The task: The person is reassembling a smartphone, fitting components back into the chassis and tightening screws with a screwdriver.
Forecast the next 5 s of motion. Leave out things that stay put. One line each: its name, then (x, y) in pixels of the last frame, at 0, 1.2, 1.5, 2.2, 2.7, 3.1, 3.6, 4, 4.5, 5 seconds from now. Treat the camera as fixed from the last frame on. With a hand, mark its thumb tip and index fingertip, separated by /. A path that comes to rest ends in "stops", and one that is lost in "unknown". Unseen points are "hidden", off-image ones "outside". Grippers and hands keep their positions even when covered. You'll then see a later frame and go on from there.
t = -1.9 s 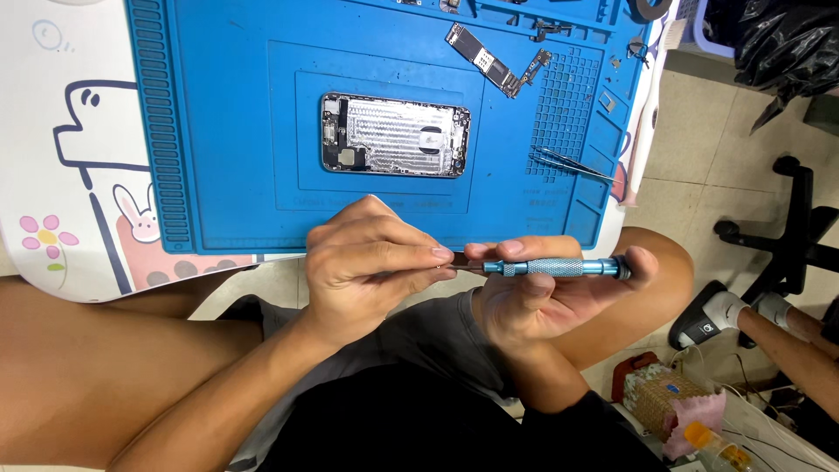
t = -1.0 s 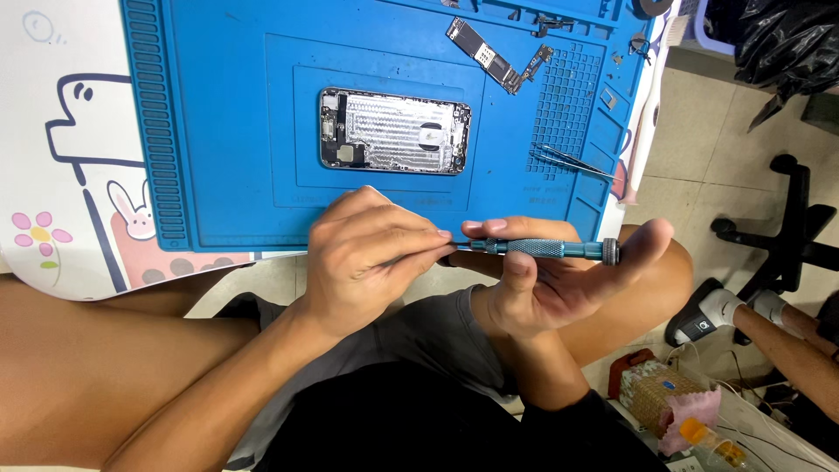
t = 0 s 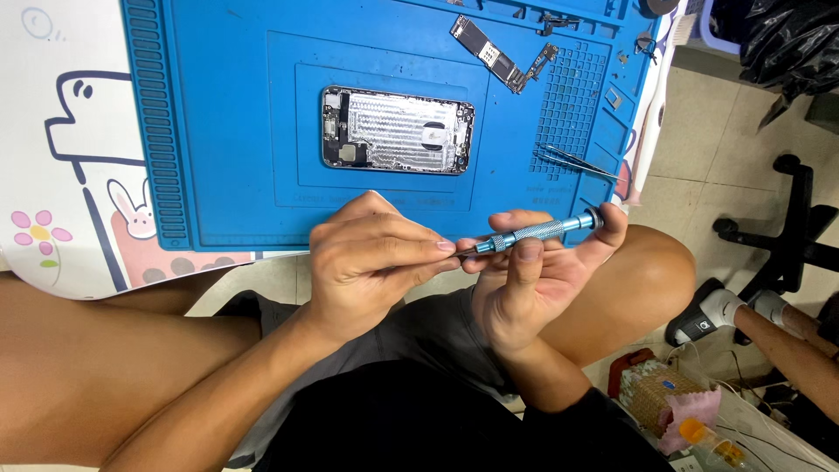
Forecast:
blue precision screwdriver: (535, 232) (534, 230) (539, 232) (541, 237) (533, 232) (532, 229) (558, 210) (527, 184) (501, 174) (498, 188)
open smartphone chassis: (397, 131) (397, 131) (397, 131) (397, 131) (397, 131) (397, 131) (397, 131) (391, 144) (406, 157) (412, 170)
left hand: (457, 261)/(449, 250) (457, 263)/(452, 248) (457, 263)/(451, 250) (457, 258)/(453, 248) (456, 261)/(451, 249) (460, 262)/(453, 242) (397, 203)/(375, 86) (371, 185)/(372, 88) (350, 168)/(393, 118) (386, 199)/(404, 153)
right hand: (530, 235)/(601, 210) (532, 235)/(595, 210) (539, 234)/(603, 211) (536, 241)/(611, 221) (531, 236)/(599, 212) (529, 232)/(596, 210) (560, 209)/(626, 183) (527, 180)/(599, 154) (492, 173)/(564, 150) (488, 186)/(555, 170)

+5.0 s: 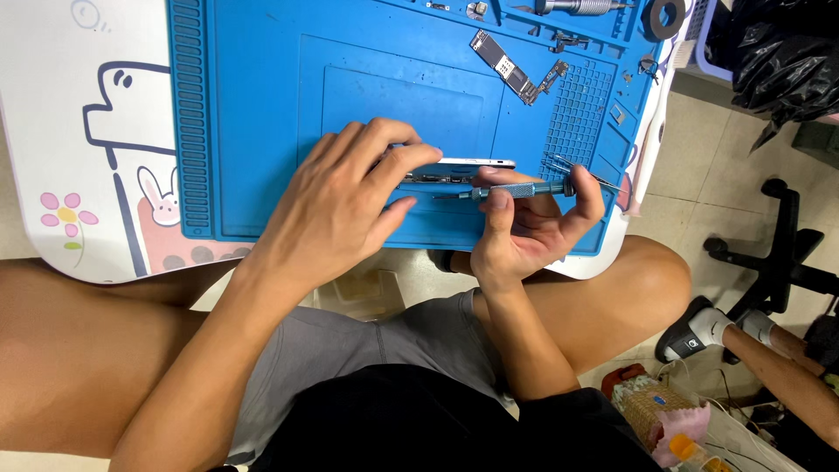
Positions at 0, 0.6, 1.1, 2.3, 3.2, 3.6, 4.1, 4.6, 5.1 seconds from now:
blue precision screwdriver: (515, 190) (497, 189) (494, 188) (498, 190) (498, 191) (493, 191) (479, 195) stops
left hand: (407, 197)/(429, 153) (396, 172)/(429, 147) (396, 179)/(426, 145) (389, 184)/(415, 153) (396, 175)/(415, 156) (396, 173)/(417, 154) (390, 174)/(416, 156) stops
right hand: (506, 188)/(569, 175) (480, 188)/(558, 178) (482, 188)/(545, 187) (496, 192)/(550, 183) (495, 193)/(551, 190) (488, 192)/(540, 192) (468, 190)/(513, 196) (468, 186)/(516, 189) (466, 185)/(511, 188)

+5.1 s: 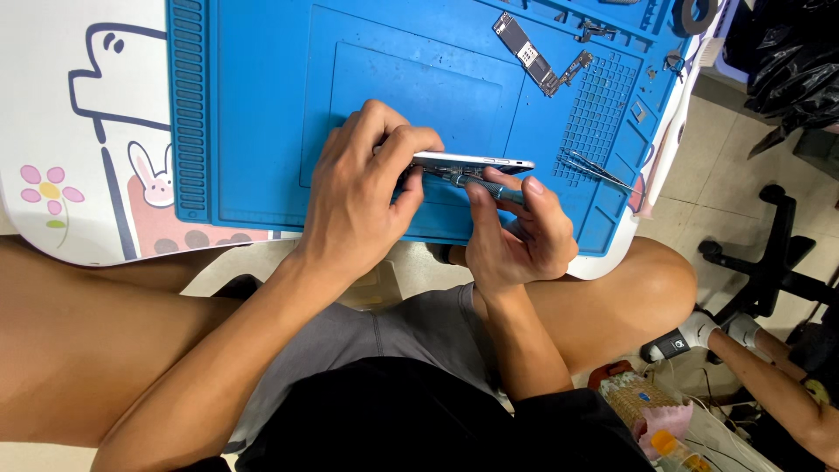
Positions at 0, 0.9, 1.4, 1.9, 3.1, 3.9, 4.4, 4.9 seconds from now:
blue precision screwdriver: (496, 190) (551, 180) (541, 179) (538, 178) (538, 190) (538, 186) (553, 173) (539, 171)
open smartphone chassis: (454, 167) (441, 139) stops
left hand: (403, 167)/(431, 146) (411, 172)/(413, 88) (464, 205)/(476, 188) (472, 189)/(468, 193) (462, 188)/(461, 181) (465, 193)/(462, 175) (420, 184)/(418, 169) (415, 171)/(411, 165)
right hand: (481, 181)/(532, 188) (565, 171)/(622, 156) (560, 168)/(605, 147) (519, 179)/(616, 145) (532, 193)/(630, 174) (534, 191)/(623, 165) (551, 174)/(636, 154) (535, 171)/(620, 148)

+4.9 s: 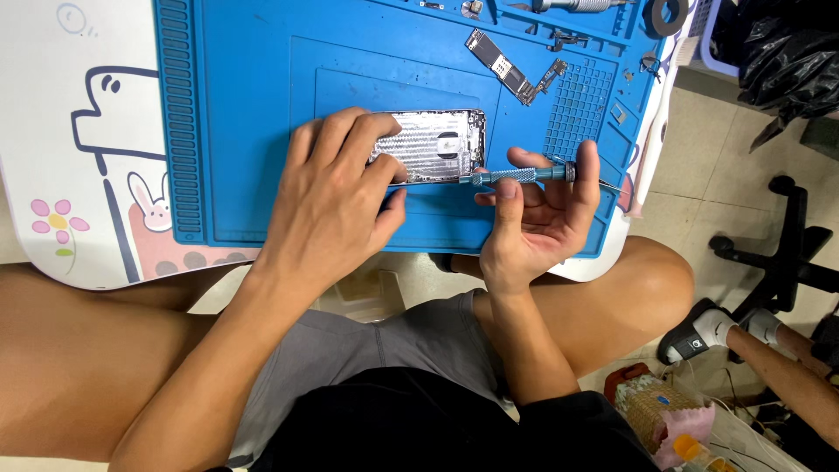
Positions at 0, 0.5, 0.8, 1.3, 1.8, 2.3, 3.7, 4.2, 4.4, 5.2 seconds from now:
blue precision screwdriver: (516, 176) (515, 176) (521, 176) (521, 176) (522, 176) (516, 177) (508, 175) (500, 184) (479, 195) (466, 195)
open smartphone chassis: (414, 147) (414, 149) (415, 147) (417, 147) (417, 146) (415, 145) (414, 147) (433, 173) (438, 181) (437, 186)
left hand: (396, 182)/(391, 177) (389, 177)/(387, 173) (388, 171)/(388, 184) (386, 175)/(392, 184) (393, 173)/(402, 176) (390, 179)/(392, 186) (395, 184)/(390, 181) (386, 178)/(383, 202) (368, 187)/(374, 229) (381, 187)/(381, 225)
right hand: (512, 176)/(592, 148) (511, 177)/(591, 149) (517, 177)/(596, 149) (515, 178)/(596, 150) (515, 179)/(595, 150) (509, 179)/(586, 150) (502, 177)/(575, 145) (490, 186)/(558, 155) (473, 196)/(529, 177) (466, 192)/(512, 179)

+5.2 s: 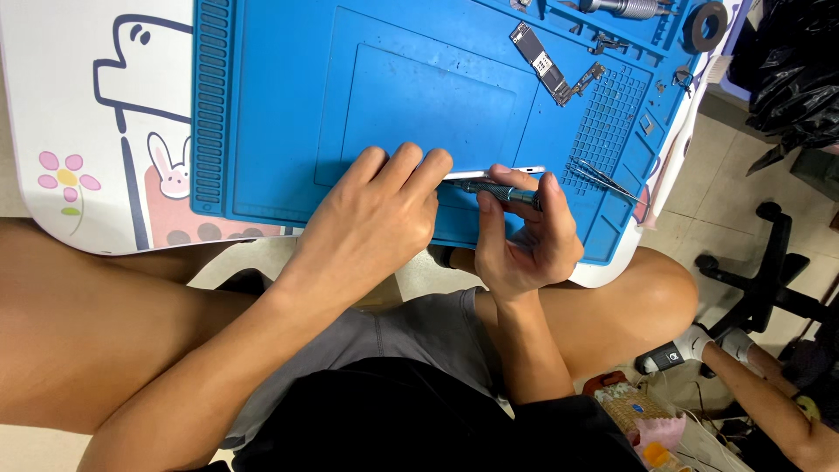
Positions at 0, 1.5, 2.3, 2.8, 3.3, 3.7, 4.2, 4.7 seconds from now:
blue precision screwdriver: (498, 191) (471, 197) (471, 184) stops
right hand: (495, 188)/(552, 179) (486, 209)/(498, 201) (483, 191)/(496, 180) (478, 191)/(491, 190) (498, 190)/(499, 187) (463, 190)/(490, 186) (490, 198)/(494, 187) (487, 195)/(484, 196)

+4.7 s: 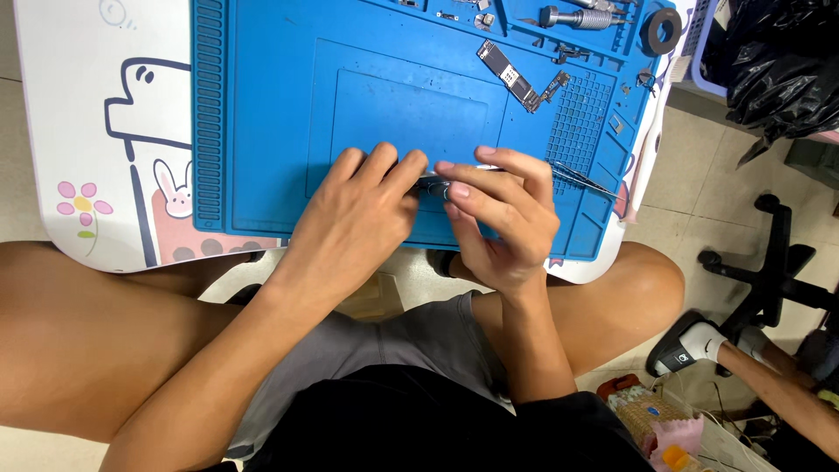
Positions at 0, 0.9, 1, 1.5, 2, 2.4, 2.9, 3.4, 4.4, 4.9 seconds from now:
left hand: (393, 186)/(384, 219) (394, 185)/(387, 219) (394, 186)/(388, 218) (394, 184)/(386, 216) (387, 186)/(381, 222) (394, 187)/(385, 220) (389, 185)/(387, 216) (390, 189)/(387, 219) (388, 188)/(389, 223) (404, 187)/(396, 198)
right hand: (458, 194)/(452, 194) (460, 184)/(464, 177) (448, 189)/(455, 188) (436, 195)/(475, 206) (449, 191)/(450, 180) (435, 194)/(460, 201) (453, 188)/(462, 194) (454, 197)/(462, 202) (447, 193)/(458, 204) (440, 193)/(456, 208)

